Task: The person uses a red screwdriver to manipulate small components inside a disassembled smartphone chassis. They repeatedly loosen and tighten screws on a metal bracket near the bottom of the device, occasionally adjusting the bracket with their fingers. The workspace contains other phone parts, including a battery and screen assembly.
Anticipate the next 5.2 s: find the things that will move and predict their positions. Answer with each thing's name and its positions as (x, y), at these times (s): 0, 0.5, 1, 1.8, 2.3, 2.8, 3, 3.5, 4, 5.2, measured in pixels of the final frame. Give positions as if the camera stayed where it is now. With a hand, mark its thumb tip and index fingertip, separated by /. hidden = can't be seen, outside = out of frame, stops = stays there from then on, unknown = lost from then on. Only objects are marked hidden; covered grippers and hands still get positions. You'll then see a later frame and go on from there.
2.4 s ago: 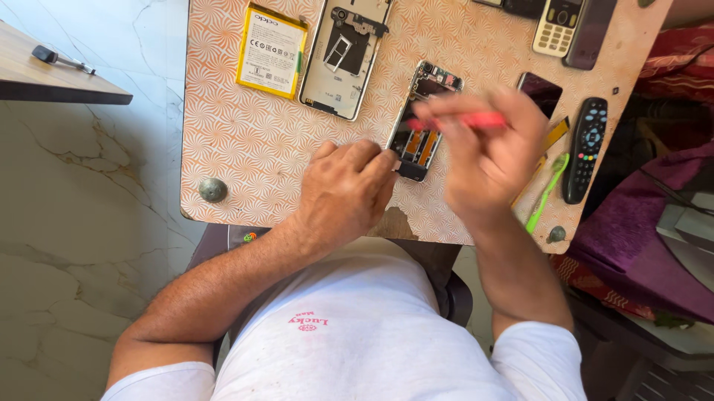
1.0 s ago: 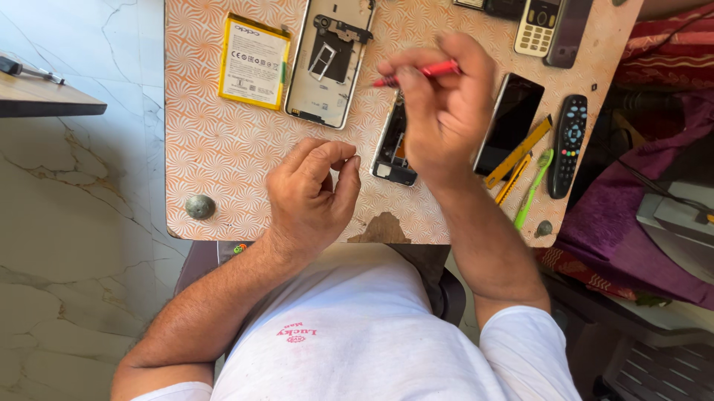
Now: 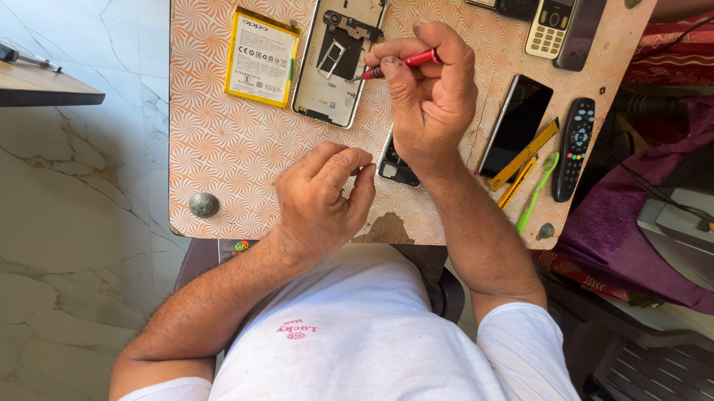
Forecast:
red precision screwdriver: (397, 66) (416, 91) (398, 68) (396, 68) (401, 77) (420, 128) (418, 128) (418, 136) (422, 144) (417, 144)
left hand: (369, 165)/(365, 159) (353, 150)/(348, 139) (357, 154)/(352, 149) (359, 157)/(355, 153) (353, 154)/(348, 146) (356, 151)/(344, 136) (357, 152)/(347, 139) (358, 153)/(351, 149) stops
right hand: (391, 64)/(420, 30) (415, 88)/(448, 57) (394, 64)/(423, 31) (391, 65)/(418, 31) (400, 72)/(430, 39) (425, 121)/(462, 92) (425, 123)/(460, 94) (421, 134)/(461, 101) (422, 143)/(461, 112) (416, 144)/(456, 113)

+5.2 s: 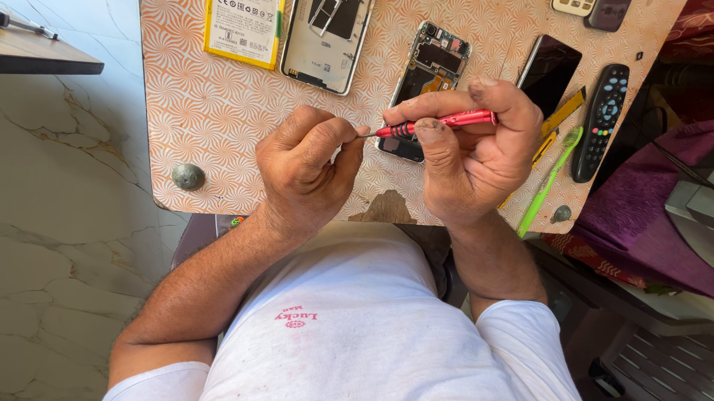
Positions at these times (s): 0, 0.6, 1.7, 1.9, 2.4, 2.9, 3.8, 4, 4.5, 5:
red precision screwdriver: (428, 125) (431, 126) (433, 127) (429, 131) (428, 130) (453, 143) (416, 128) (417, 130) (412, 129) (420, 136)
left hand: (363, 129)/(354, 134) (366, 129)/(353, 137) (367, 130)/(353, 142) (368, 129)/(351, 142) (369, 139)/(352, 132) (359, 158)/(353, 157) (341, 173)/(340, 172) (343, 172)/(341, 171) (343, 163)/(343, 158) (358, 150)/(358, 132)
right hand: (427, 124)/(478, 88) (426, 126)/(481, 90) (424, 131)/(478, 92) (421, 136)/(478, 95) (420, 134)/(477, 94) (453, 142)/(502, 112) (405, 130)/(445, 101) (408, 131)/(448, 103) (406, 128)/(440, 100) (413, 137)/(463, 105)

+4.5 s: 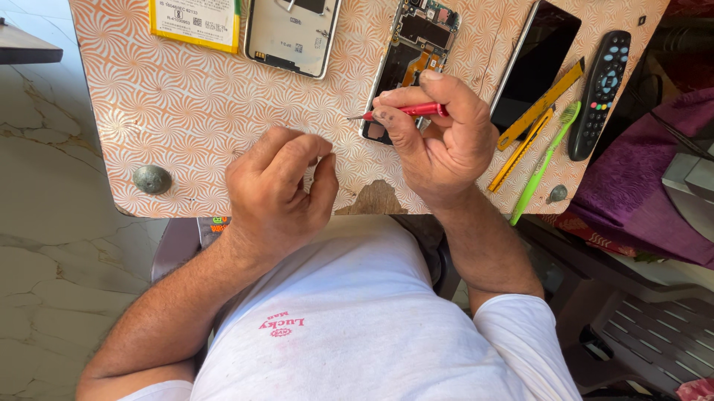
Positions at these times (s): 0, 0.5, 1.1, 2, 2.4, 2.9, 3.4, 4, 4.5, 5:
red precision screwdriver: (399, 111) (409, 119) (417, 127) (416, 130) (415, 131) (414, 130) (412, 133) (418, 133) stops
left hand: (326, 151)/(325, 147) (342, 136)/(340, 117) (348, 136)/(338, 135) (349, 137)/(336, 139) (349, 137)/(337, 139) (351, 137)/(335, 142) (351, 136)/(331, 146) (357, 136)/(331, 149) stops
right hand: (393, 109)/(429, 78) (400, 120)/(455, 83) (408, 129)/(463, 85) (407, 132)/(464, 89) (403, 132)/(459, 89) (402, 130)/(461, 86) (400, 131)/(455, 92) (409, 132)/(467, 91) (409, 133)/(465, 91) (405, 130)/(460, 90)

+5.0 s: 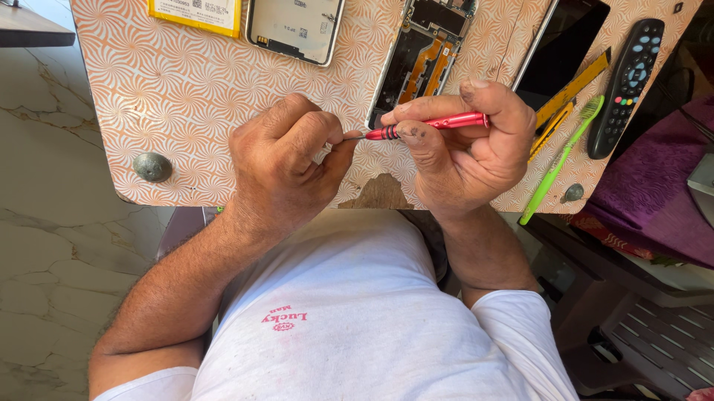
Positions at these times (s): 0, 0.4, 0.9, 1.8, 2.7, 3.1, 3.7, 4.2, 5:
red precision screwdriver: (424, 127) (422, 123) (449, 114) (441, 115) (422, 129) (424, 130) (426, 128) (424, 127) (404, 125)
left hand: (359, 132)/(334, 141) (361, 134)/(335, 137) (361, 139)/(338, 143) (340, 126)/(323, 139) (363, 178)/(367, 133) (364, 178)/(365, 135) (366, 177)/(365, 135) (366, 178)/(365, 136) (365, 181)/(369, 127)
right hand: (411, 125)/(471, 84) (417, 123)/(476, 82) (449, 113)/(505, 83) (432, 112)/(487, 88) (397, 125)/(418, 112) (407, 128)/(447, 104) (413, 127)/(460, 101) (406, 131)/(457, 98) (399, 143)/(423, 119)

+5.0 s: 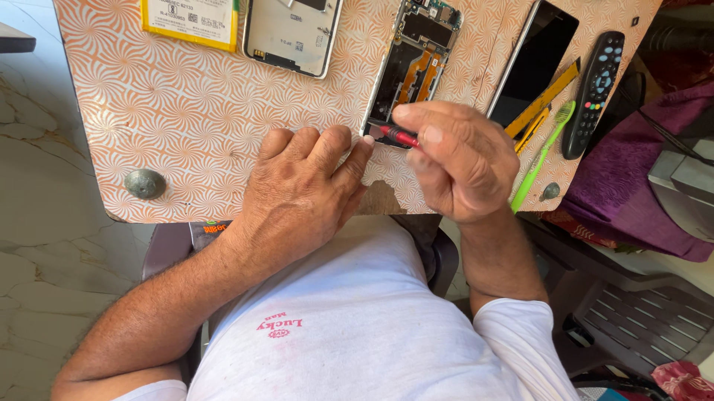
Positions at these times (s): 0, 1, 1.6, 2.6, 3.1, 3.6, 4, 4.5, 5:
red precision screwdriver: (406, 138) (413, 131) hidden (416, 150) (410, 162) (427, 153) stops
left hand: (362, 191)/(366, 138) (366, 187)/(365, 139) (365, 187)/(367, 138) (368, 197)/(373, 149) (373, 186)/(371, 159) (378, 182)/(372, 164) stops
right hand: (401, 155)/(427, 133) (420, 144)/(418, 123) (400, 145)/(413, 128) (411, 153)/(427, 145) (412, 161)/(427, 149) (426, 157)/(443, 142) (416, 161)/(420, 155) (415, 163)/(430, 156) (419, 162)/(439, 150)

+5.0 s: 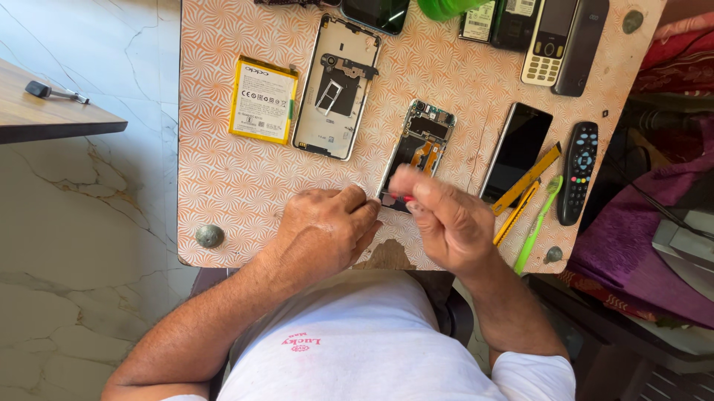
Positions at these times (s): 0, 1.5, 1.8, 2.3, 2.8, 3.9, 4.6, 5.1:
red precision screwdriver: (408, 199) (407, 86) (401, 80) (409, 83) (421, 123) (406, 161) (397, 167) (398, 169)
left hand: (378, 224)/(374, 207) (373, 226)/(362, 213) (368, 222)/(360, 208) (370, 222)/(359, 212) (343, 184)/(335, 177) (342, 179)/(335, 175) stops
right hand: (406, 205)/(417, 194) (408, 82)/(434, 52) (403, 76)/(425, 45) (410, 78)/(432, 47) (427, 117)/(456, 89) (416, 157)/(443, 127) (402, 165)/(429, 134) (404, 164)/(430, 137)

